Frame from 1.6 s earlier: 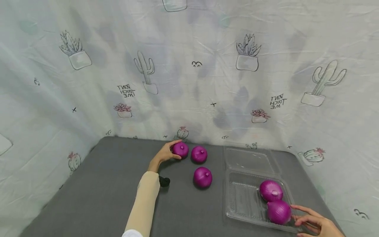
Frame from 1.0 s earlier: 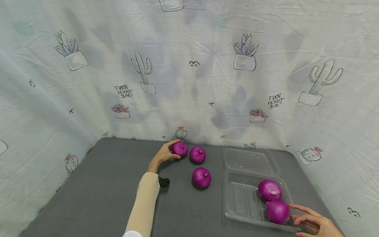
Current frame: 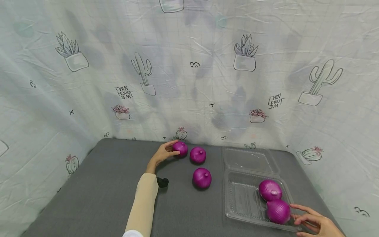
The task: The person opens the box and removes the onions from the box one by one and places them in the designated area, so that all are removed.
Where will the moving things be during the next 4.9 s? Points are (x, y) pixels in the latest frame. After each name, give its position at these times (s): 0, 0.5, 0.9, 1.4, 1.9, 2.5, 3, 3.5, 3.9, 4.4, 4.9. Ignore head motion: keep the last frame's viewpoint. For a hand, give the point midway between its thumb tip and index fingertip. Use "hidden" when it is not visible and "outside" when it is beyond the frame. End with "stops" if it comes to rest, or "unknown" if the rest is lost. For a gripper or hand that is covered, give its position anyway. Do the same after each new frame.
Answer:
purple onion: (278, 211) (278, 211) (278, 211) (278, 211) (278, 211) (278, 211) (278, 211) (278, 211) (277, 210) (274, 209) (268, 207)
left hand: (176, 148) (174, 146) (175, 145) (178, 150) (211, 169) (247, 182) (270, 198) (277, 202) (278, 208) (279, 211) (274, 213)

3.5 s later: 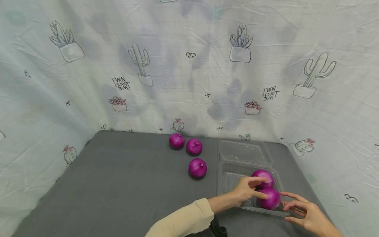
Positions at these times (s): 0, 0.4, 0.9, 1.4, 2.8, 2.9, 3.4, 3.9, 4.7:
purple onion: (269, 198) (268, 198) (266, 197) (259, 196) (213, 201) (211, 204) (187, 203) (170, 179) (170, 157)
left hand: (268, 191) (269, 196) (270, 199) (265, 201) (222, 209) (218, 213) (190, 213) (175, 185) (174, 160)

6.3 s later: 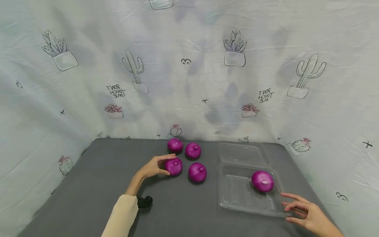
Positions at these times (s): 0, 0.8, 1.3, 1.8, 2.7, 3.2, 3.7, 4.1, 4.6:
left hand: (171, 167) (170, 169) (171, 168) (172, 149) (229, 155) (253, 162) (273, 176) (266, 184) (266, 191)

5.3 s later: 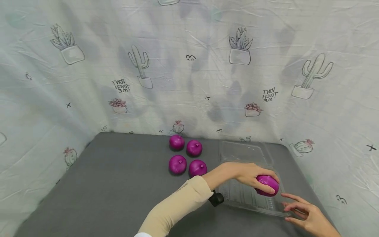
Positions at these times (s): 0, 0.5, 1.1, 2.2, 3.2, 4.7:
purple onion: (267, 186) (235, 176) (220, 176) (182, 173) (154, 146) (155, 144)
left hand: (274, 189) (240, 182) (224, 180) (183, 181) (157, 147) (152, 144)

